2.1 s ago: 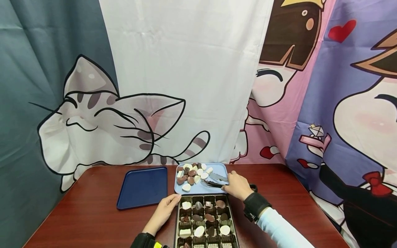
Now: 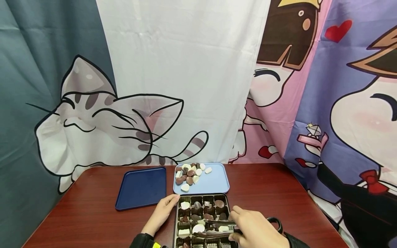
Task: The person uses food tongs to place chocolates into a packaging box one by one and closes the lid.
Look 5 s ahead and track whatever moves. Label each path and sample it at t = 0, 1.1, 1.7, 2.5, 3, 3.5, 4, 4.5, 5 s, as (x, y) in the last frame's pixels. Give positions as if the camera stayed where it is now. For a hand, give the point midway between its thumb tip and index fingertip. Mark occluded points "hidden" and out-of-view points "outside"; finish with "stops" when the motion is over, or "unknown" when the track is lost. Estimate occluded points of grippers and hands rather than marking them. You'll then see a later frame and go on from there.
metal food tongs with black handles: (234, 229) (231, 201) (222, 182) (218, 183) (218, 183) (222, 183) (233, 193) (245, 225) (251, 239)
white oval chocolate: (198, 228) (198, 245) stops
white oval chocolate: (195, 179) (195, 179) (195, 179) (195, 179) (196, 178) (199, 178) (202, 188) (208, 223) (212, 242)
right hand: (226, 234) (223, 204) (216, 187) (212, 186) (212, 185) (215, 185) (226, 197) (238, 232) (243, 242)

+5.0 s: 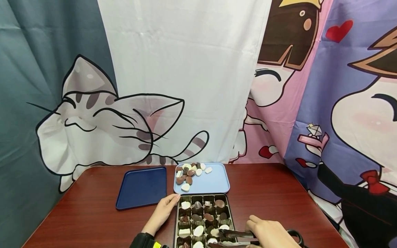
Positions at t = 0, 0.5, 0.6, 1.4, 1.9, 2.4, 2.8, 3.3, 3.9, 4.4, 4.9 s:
metal food tongs with black handles: (252, 238) (247, 224) (244, 217) (214, 180) (209, 183) (210, 183) (216, 180) (240, 190) (263, 225) (266, 230) (258, 206)
white oval chocolate: (185, 187) (185, 187) (185, 187) (185, 187) (185, 187) (187, 186) (191, 181) (207, 191) (225, 229) (227, 244) (226, 244)
right hand: (243, 242) (237, 229) (233, 223) (209, 183) (205, 186) (206, 188) (211, 185) (232, 193) (254, 230) (255, 237) (247, 212)

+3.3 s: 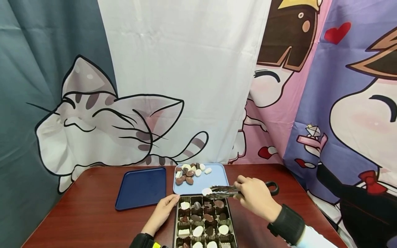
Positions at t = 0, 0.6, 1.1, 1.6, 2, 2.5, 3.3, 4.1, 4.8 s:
metal food tongs with black handles: (239, 190) (263, 225) (265, 230) (258, 206) (243, 189) (228, 180) (226, 178) (228, 183) (230, 184)
white oval chocolate: (207, 192) (225, 229) (226, 244) stops
right hand: (231, 193) (253, 230) (255, 237) (246, 212) (237, 193) (224, 185) (220, 180) (221, 184) (224, 186)

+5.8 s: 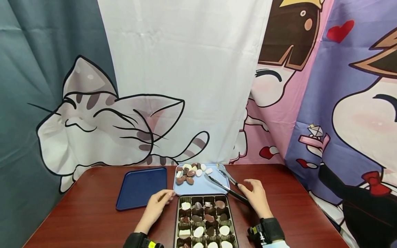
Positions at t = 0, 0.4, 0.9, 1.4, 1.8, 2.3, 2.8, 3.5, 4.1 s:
dark blue box lid: (143, 189) (143, 188) (139, 198) (133, 191) (143, 180) (170, 198) (199, 213) (203, 219) (204, 222)
left hand: (168, 192) (157, 204) (155, 212) (142, 194) (136, 177) (138, 174) (173, 185) (179, 190) (179, 197)
right hand: (236, 183) (249, 187) (226, 186) (218, 196) (218, 196) (221, 191) (215, 196) (220, 207) (222, 206)

